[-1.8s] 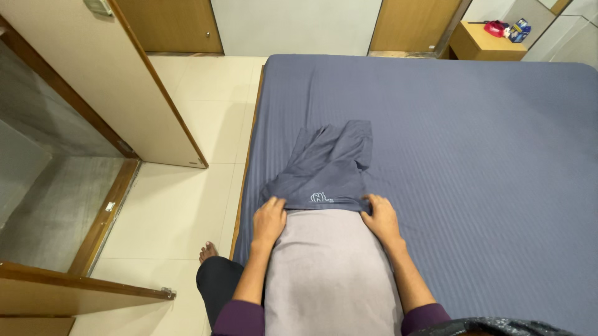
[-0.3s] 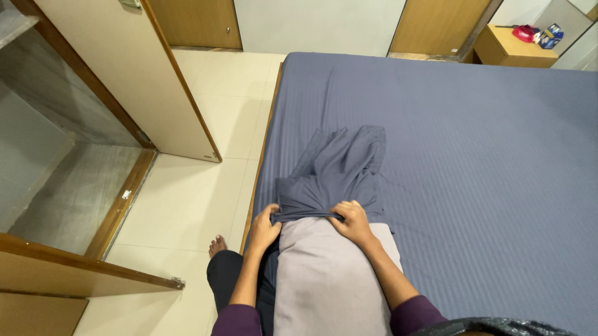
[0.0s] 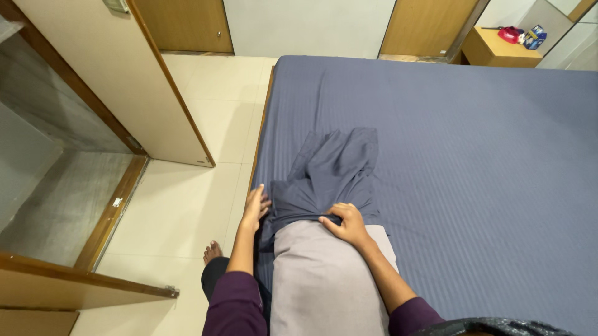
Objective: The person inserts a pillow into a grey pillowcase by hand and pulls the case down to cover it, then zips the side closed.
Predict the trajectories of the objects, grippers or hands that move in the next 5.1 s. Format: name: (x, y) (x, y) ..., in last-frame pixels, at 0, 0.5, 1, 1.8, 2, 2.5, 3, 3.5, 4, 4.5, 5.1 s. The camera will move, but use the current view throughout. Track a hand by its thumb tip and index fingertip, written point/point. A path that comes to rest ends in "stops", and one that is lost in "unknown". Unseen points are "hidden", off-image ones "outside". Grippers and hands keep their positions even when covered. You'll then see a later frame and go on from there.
blue-grey pillowcase: (329, 181) (330, 182) (314, 165) (309, 175) (309, 172) (313, 179) (311, 178) (311, 174) (316, 174) (318, 178) (317, 180)
light grey pillow: (331, 277) (330, 254) (326, 247) (324, 276) (324, 277) (329, 282) (336, 280) (340, 274) (343, 274) (341, 280) (340, 280)
left hand: (262, 188)/(264, 184) (297, 159)/(294, 167) (244, 171)/(237, 172) (265, 221)/(266, 219) (268, 224)/(269, 223) (271, 226)/(273, 227) (332, 212)/(318, 192) (330, 215)/(318, 194) (350, 224)/(329, 191) (358, 233)/(346, 203) (366, 233)/(359, 210)
right hand: (321, 219)/(327, 217) (321, 230)/(327, 223) (320, 218)/(324, 213) (302, 206)/(303, 202) (302, 204)/(305, 204) (309, 210)/(310, 210) (361, 205)/(363, 204) (369, 204)/(365, 211) (376, 217)/(366, 222) (383, 230)/(381, 236) (381, 213)/(381, 214)

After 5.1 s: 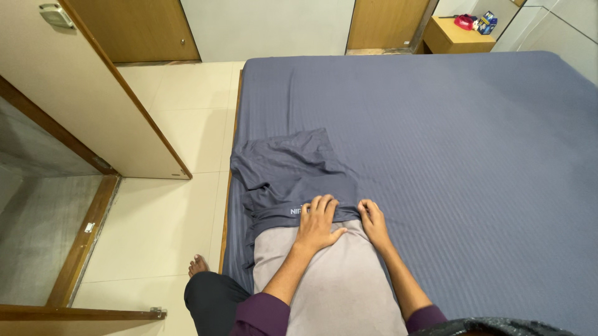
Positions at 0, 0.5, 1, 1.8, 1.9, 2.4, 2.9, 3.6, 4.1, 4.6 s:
light grey pillow: (325, 277) (328, 280) (327, 278) (328, 279) (328, 279) (321, 279) (317, 280) stops
left hand: (346, 228)/(337, 206) (340, 228)/(335, 225) (340, 224)/(338, 204) (342, 223)/(329, 206) (342, 223)/(330, 205) (301, 222)/(302, 210) (257, 250)/(258, 242) (255, 257)/(251, 242) (250, 252)/(250, 230) (243, 222)/(247, 226)
right hand: (360, 206)/(360, 207) (352, 207)/(351, 198) (354, 214)/(354, 216) (363, 222)/(357, 229) (366, 232)/(357, 236) (330, 223)/(328, 214) (337, 225)/(337, 220) (285, 226)/(270, 209) (288, 236)/(278, 228) (290, 233)/(281, 224)

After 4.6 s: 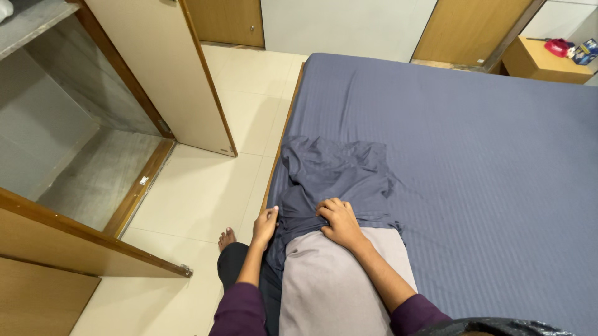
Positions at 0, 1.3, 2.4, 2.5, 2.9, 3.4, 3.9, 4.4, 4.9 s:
blue-grey pillowcase: (335, 187) (331, 190) (334, 188) (335, 186) (338, 181) (359, 120) (346, 166) (348, 171) (337, 183)
light grey pillow: (340, 280) (337, 282) (346, 280) (348, 280) (367, 275) (360, 231) (347, 249) (353, 260) (353, 266)
left hand: (278, 208)/(282, 212) (278, 233)/(275, 234) (290, 218)/(288, 214) (293, 219)/(291, 206) (384, 234)/(353, 192) (321, 187)/(330, 189) (285, 203)/(287, 203) (321, 198)/(326, 176) (314, 218)/(317, 206)
right hand: (326, 227)/(318, 216) (325, 220)/(322, 211) (391, 234)/(392, 223) (396, 233)/(404, 218) (381, 211)/(381, 191) (304, 172)/(300, 147) (344, 191)/(338, 173) (367, 211)/(373, 214) (388, 211)/(384, 200)

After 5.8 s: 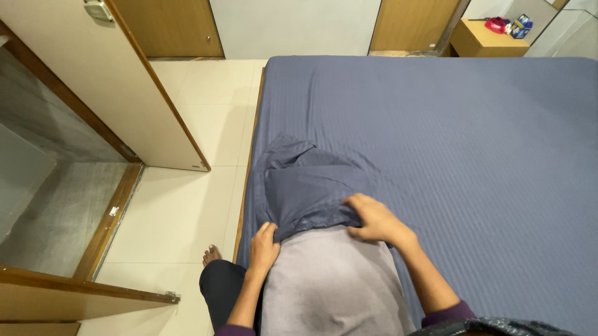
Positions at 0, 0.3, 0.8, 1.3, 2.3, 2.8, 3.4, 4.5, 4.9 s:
blue-grey pillowcase: (313, 191) (315, 191) (319, 194) (315, 196) (314, 196) (316, 197) (319, 203) (312, 203) (313, 204)
left hand: (273, 240)/(276, 227) (278, 248)/(278, 236) (279, 208)/(278, 206) (288, 220)/(280, 205) (301, 203)/(297, 194) (288, 209)/(286, 207) (265, 229)/(268, 236) (273, 223)/(272, 221) (287, 205)/(282, 200)
right hand: (352, 229)/(345, 202) (317, 225)/(317, 214) (324, 231)/(323, 220) (326, 234)/(329, 223) (351, 214)/(352, 213) (363, 199)/(371, 209) (377, 217)/(376, 227) (339, 199)/(344, 198) (351, 204)/(353, 203)

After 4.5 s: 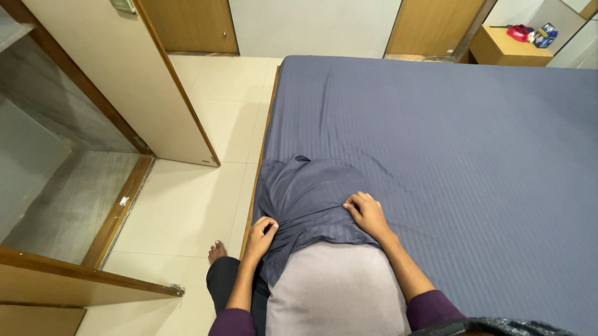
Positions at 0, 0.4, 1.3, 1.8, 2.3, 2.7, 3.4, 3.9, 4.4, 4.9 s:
left hand: (276, 225)/(275, 223) (291, 207)/(286, 202) (318, 206)/(311, 192) (308, 207)/(306, 204) (275, 207)/(273, 209) (269, 225)/(270, 229) (336, 207)/(327, 184) (335, 208)/(330, 189) (334, 209)/(329, 191) (333, 215)/(323, 208)
right hand: (344, 204)/(349, 204) (355, 210)/(357, 209) (380, 226)/(377, 232) (358, 202)/(359, 200) (370, 200)/(371, 202) (369, 205)/(367, 211) (359, 201)/(361, 198) (369, 198)/(370, 203) (381, 224)/(381, 226) (370, 209)/(369, 209)

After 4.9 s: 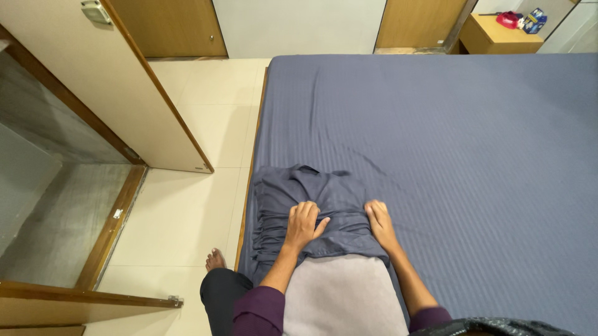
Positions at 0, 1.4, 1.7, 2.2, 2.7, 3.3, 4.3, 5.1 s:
light grey pillow: (340, 285) (341, 284) (340, 284) (341, 282) (342, 283) (340, 284) (315, 283) (317, 278)
left hand: (329, 219)/(318, 211) (317, 211)/(313, 203) (311, 210)/(308, 212) (316, 210)/(309, 197) (316, 209)/(308, 198) (315, 210)/(307, 198) (261, 231)/(261, 234) (269, 212)/(266, 203)
right hand: (366, 210)/(366, 210) (358, 209)/(358, 211) (362, 207)/(364, 203) (361, 213)/(355, 213) (372, 243)/(365, 244) (344, 206)/(345, 203) (291, 208)/(293, 206) (301, 208)/(305, 203)

